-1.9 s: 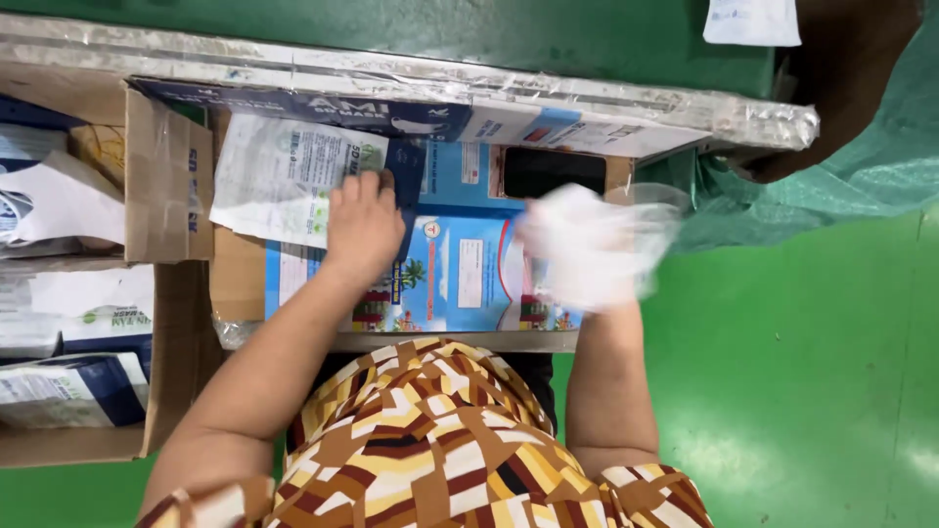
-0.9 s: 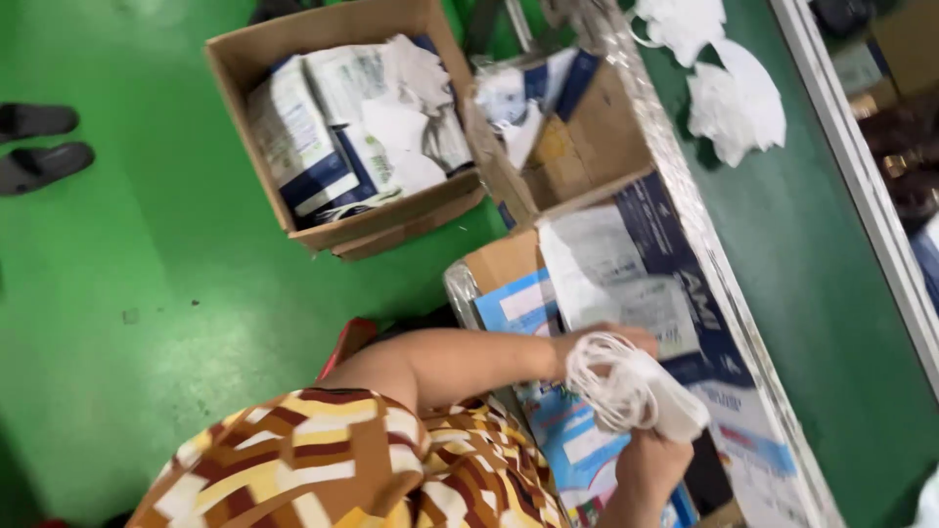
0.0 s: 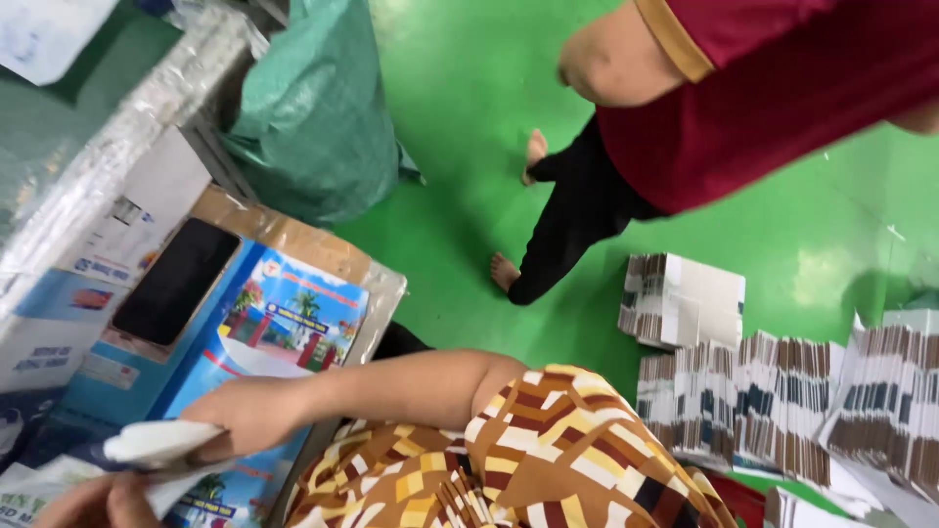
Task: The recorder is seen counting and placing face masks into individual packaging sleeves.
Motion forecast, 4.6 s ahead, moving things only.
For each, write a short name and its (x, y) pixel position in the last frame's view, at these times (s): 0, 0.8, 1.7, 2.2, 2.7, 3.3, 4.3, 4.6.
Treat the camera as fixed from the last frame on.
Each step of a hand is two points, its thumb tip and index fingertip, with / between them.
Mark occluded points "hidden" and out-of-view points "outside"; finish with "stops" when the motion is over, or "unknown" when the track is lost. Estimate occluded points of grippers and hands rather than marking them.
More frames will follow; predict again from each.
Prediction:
white and navy mask pouch: (88, 496) (106, 520) (109, 148) hidden hidden hidden hidden hidden
stack of white face masks: hidden hidden outside outside (189, 453) (201, 442) (189, 486) (182, 452)
right hand: (198, 476)/(175, 459) (198, 512)/(171, 505) (268, 266)/(235, 258) (205, 337)/(178, 297) (243, 434)/(193, 377) (242, 433)/(209, 412) (242, 434)/(222, 419) (209, 417)/(196, 392)

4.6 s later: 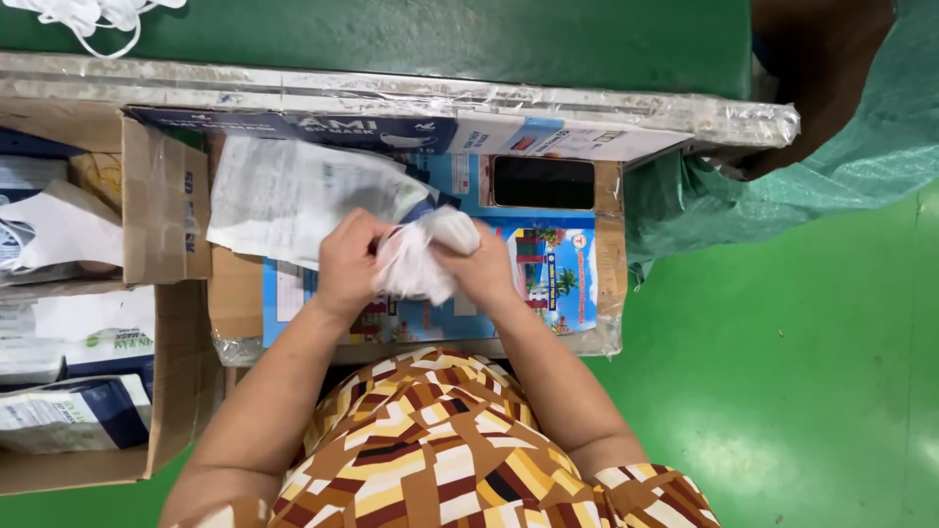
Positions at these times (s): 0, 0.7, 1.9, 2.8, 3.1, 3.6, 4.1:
white and navy mask pouch: (352, 208) (394, 262) (494, 179) hidden hidden hidden hidden
white and navy mask pouch: hidden (374, 191) (405, 229) (319, 185) stops
left hand: (409, 247)/(396, 236) (394, 220)/(395, 216) (375, 205)/(359, 186) (293, 393)/(289, 395) (313, 360)/(314, 353) (331, 331)/(335, 317) (333, 334)/(332, 320)
right hand: (433, 248)/(441, 226) (428, 292)/(422, 267) (543, 220)/(532, 207) (540, 389)/(547, 365) (548, 381)/(549, 375) (523, 394)/(525, 381) (521, 368)/(527, 364)

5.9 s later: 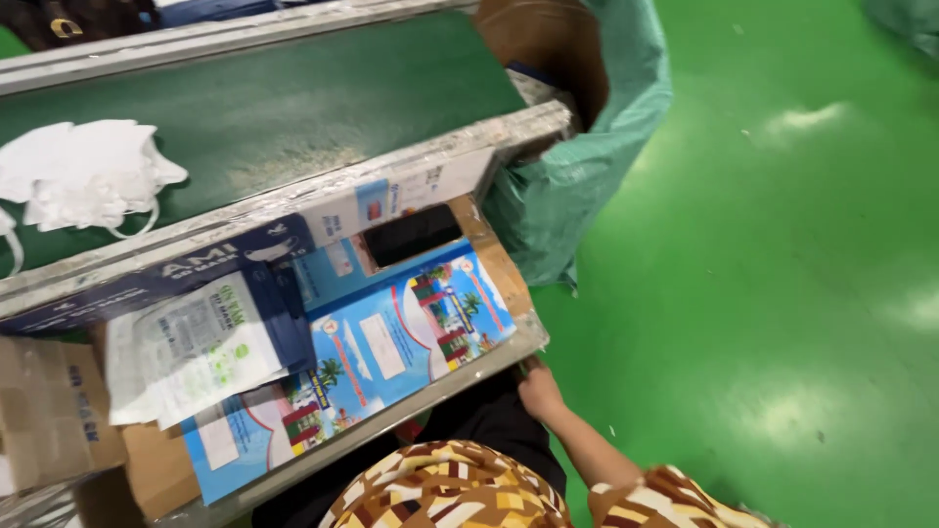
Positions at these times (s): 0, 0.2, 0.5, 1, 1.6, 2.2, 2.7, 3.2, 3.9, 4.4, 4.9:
stack of white face masks: (91, 176) (91, 176) (91, 176) (91, 176) (91, 176) (64, 171) (81, 172) (303, 334) (333, 360) (414, 316) (360, 302)
white and navy mask pouch: (227, 340) (227, 340) (227, 340) (227, 340) (227, 340) (227, 340) (227, 340) (227, 340) (227, 340) (185, 362) (194, 356)
right hand: (517, 391)/(517, 384) (531, 369)/(527, 357) (526, 384)/(519, 371) (545, 355)/(541, 353) (535, 325)/(535, 317) (528, 326)/(521, 326) (504, 326)/(502, 317) (308, 349)/(313, 306) (329, 376)/(320, 343) (395, 316)/(406, 315) (374, 323)/(368, 305)

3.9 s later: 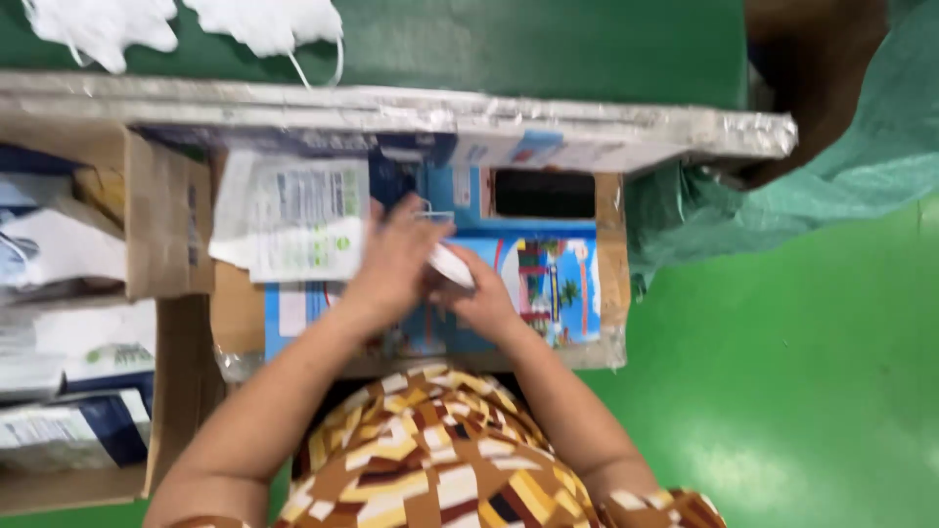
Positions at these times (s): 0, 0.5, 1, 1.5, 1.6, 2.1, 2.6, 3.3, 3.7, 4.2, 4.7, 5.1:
stack of white face masks: (448, 264) (539, 254) (498, 218) (418, 272) (443, 235) (432, 247) hidden hidden hidden hidden hidden hidden
white and navy mask pouch: (323, 219) (308, 202) (312, 197) (348, 213) (368, 199) (359, 240) (417, 288) (411, 303) (529, 144) outside stops
stack of white face masks: (267, 21) (267, 21) (267, 21) (267, 21) (267, 21) (267, 21) (267, 21) (267, 21) (267, 21) (267, 21) outside (440, 159)
white and navy mask pouch: hidden hidden hidden hidden (278, 249) (278, 249) (278, 249) (278, 249) (291, 243) (301, 198) (316, 202) (316, 202)
left hand: (431, 274)/(451, 221) (377, 223)/(363, 185) (377, 194)/(364, 179) (405, 264)/(388, 255) (406, 262)/(390, 261) (389, 222)/(375, 196) (420, 254)/(416, 248) (417, 300)/(417, 280) (370, 290)/(337, 231) (325, 258)/(349, 211) outside (403, 173)/(413, 142)
right hand: (438, 277)/(441, 242) (521, 245)/(527, 247) (502, 245)/(503, 225) (422, 257)/(435, 238) (435, 246)/(449, 233) (418, 265)/(413, 252) (416, 290)/(412, 278) (431, 300)/(432, 271) (555, 210)/(542, 207) (503, 241)/(495, 236) (496, 257)/(490, 248) (518, 220)/(551, 152)

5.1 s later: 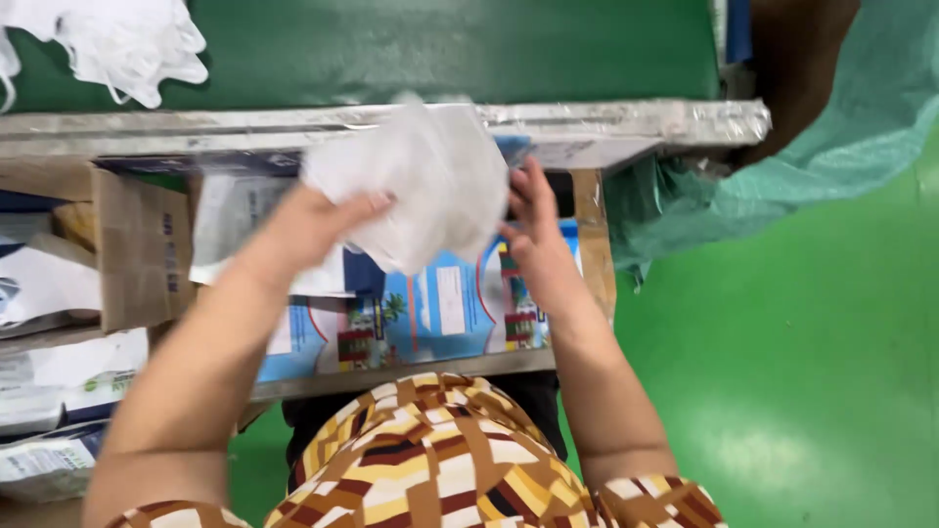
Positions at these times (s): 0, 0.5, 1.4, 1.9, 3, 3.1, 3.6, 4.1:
stack of white face masks: (411, 183) (440, 264) (598, 350) (396, 305) (415, 296) (417, 295) hidden hidden
white and navy mask pouch: (286, 235) (286, 235) (285, 234) (314, 245) (397, 326) (405, 314) (403, 311) (406, 304)
left hand: (381, 197)/(390, 166) (420, 294)/(436, 221) (350, 228)/(338, 214) (396, 268)/(384, 260) (415, 276)/(408, 260) (411, 270)/(406, 266) (413, 289)/(411, 276) (404, 281)/(405, 273)
right hand: (496, 234)/(524, 166) (435, 287)/(455, 234) (577, 277)/(551, 258) (420, 323)/(418, 302) (439, 315)/(435, 311) (438, 318)/(432, 308) (435, 290)/(430, 281) (438, 294)/(442, 288)

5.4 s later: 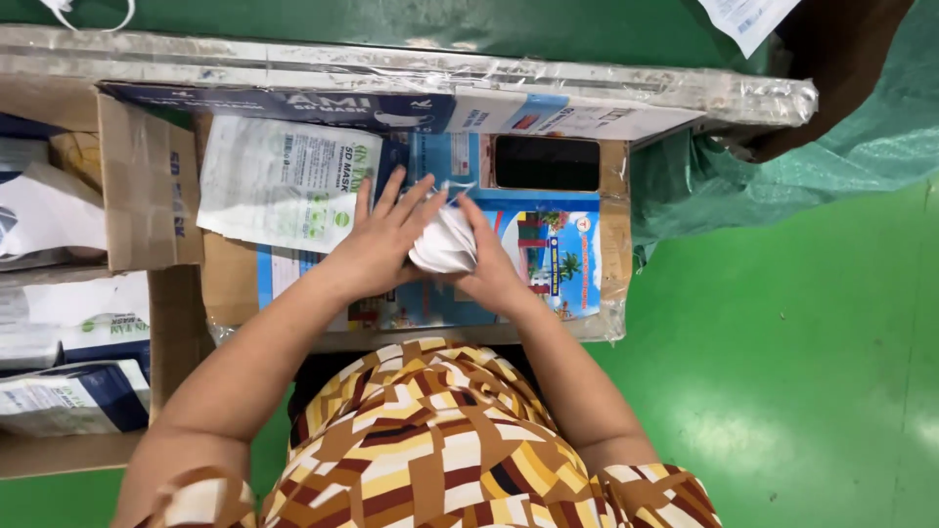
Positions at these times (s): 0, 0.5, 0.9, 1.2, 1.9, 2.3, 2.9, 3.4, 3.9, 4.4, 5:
stack of white face masks: (443, 242) (448, 253) (669, 321) (620, 302) (432, 250) (447, 253) (436, 261) hidden hidden hidden hidden
white and navy mask pouch: (301, 183) (301, 183) (296, 187) (298, 190) (371, 192) (400, 265) (394, 311) (406, 233) (408, 289) (552, 105) hidden
stack of white face masks: (59, 6) (59, 6) (59, 6) (59, 6) (59, 6) (59, 6) (59, 6) (59, 6) (59, 6) (59, 6) (415, 130)
left hand: (430, 276)/(439, 198) (439, 265)/(465, 209) (388, 223)/(380, 187) (385, 222)/(380, 199) (406, 237)/(391, 236) (414, 231)/(412, 216) (397, 241)/(394, 235) (366, 204)/(361, 198) (384, 269)/(384, 254) (319, 75)/(273, 9) (369, 161)/(383, 136)
right hand: (440, 276)/(459, 212) (433, 266)/(438, 234) (513, 247)/(518, 246) (559, 234)/(552, 232) (436, 246)/(441, 229) (431, 278)/(424, 258) (435, 292)/(431, 276) (410, 266)/(402, 237) (407, 277)/(405, 263) (555, 191)/(536, 187) (509, 192)/(536, 124)

